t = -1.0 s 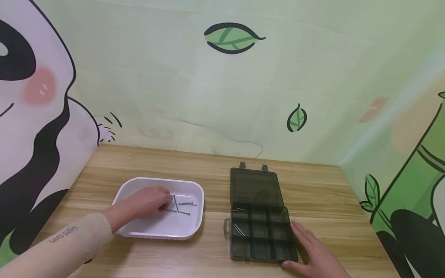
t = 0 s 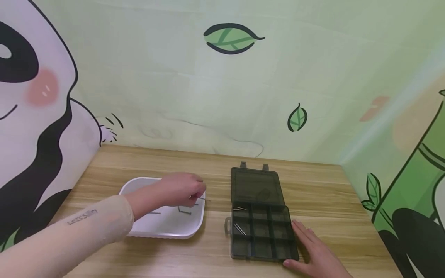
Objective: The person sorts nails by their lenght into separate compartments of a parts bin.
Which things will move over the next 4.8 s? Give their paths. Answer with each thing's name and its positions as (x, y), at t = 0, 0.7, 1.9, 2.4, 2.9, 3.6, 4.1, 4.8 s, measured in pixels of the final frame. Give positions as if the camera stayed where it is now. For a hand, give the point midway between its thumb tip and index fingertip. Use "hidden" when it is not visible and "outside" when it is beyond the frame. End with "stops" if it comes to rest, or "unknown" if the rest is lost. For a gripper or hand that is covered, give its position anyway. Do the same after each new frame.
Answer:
long silver nail: (198, 198) (235, 215) (242, 231) stops
left hand: (193, 192) (224, 204) (235, 213) (229, 205) (206, 196) (172, 194) (162, 200) (158, 207)

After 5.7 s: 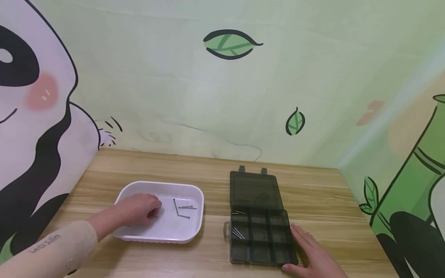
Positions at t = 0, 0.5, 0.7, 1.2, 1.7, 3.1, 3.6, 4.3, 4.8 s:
short silver nail: (152, 216) (164, 205) (178, 202) (213, 204) (239, 210) hidden (237, 219) stops
left hand: (155, 209) (164, 200) (175, 197) (207, 198) (228, 200) (235, 205) (230, 199) (200, 196) (182, 196)

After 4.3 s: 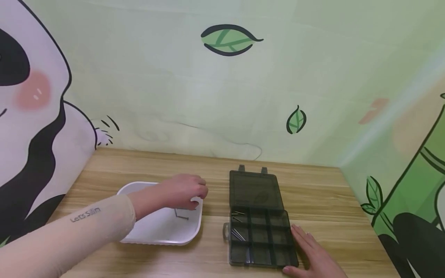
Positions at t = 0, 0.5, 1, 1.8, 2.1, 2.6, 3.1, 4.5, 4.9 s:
long silver nail: (175, 212) (175, 212) (175, 212) (175, 212) (174, 211) (169, 214) (167, 214) (227, 213) (242, 223)
left hand: (198, 197) (180, 197) (174, 202) (174, 205) (174, 206) (168, 207) (165, 208) (215, 204) (229, 211)

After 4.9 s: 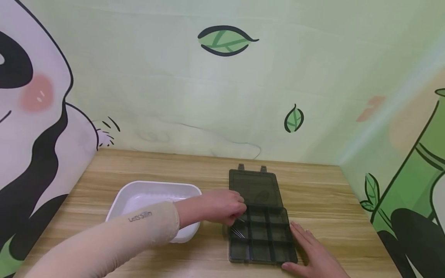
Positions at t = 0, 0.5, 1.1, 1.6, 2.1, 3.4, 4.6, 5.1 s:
long silver nail: (241, 221) (245, 225) (241, 234) stops
left hand: (228, 209) (233, 214) (234, 218) (225, 208) (202, 197) (181, 203) stops

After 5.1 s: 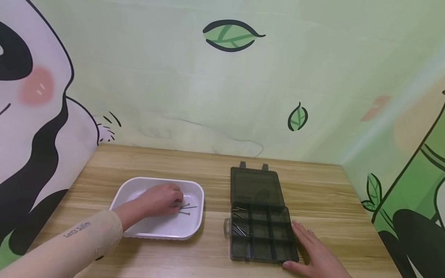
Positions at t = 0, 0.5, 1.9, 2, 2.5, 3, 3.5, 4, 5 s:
short silver nail: (184, 205) (185, 205) (181, 207) (181, 207) (185, 201) (200, 193) (229, 200) (242, 206) (238, 210)
left hand: (178, 200) (180, 200) (176, 200) (176, 199) (178, 195) (194, 187) (220, 191) (232, 197) (229, 197)

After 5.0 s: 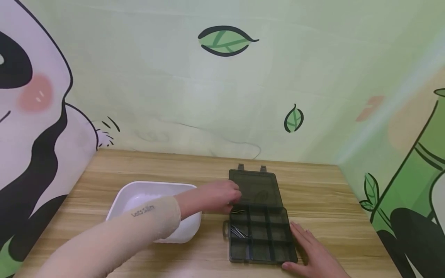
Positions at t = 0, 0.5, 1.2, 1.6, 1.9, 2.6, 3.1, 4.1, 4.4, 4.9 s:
short silver nail: (183, 215) (183, 215) (183, 215) (183, 215) (183, 215) (183, 215) (183, 215) (183, 215) (183, 215) (183, 225)
left hand: (227, 199) (208, 193) (183, 195) (179, 199) (177, 202) (178, 204) (176, 205) (181, 205) (180, 205) (175, 203)

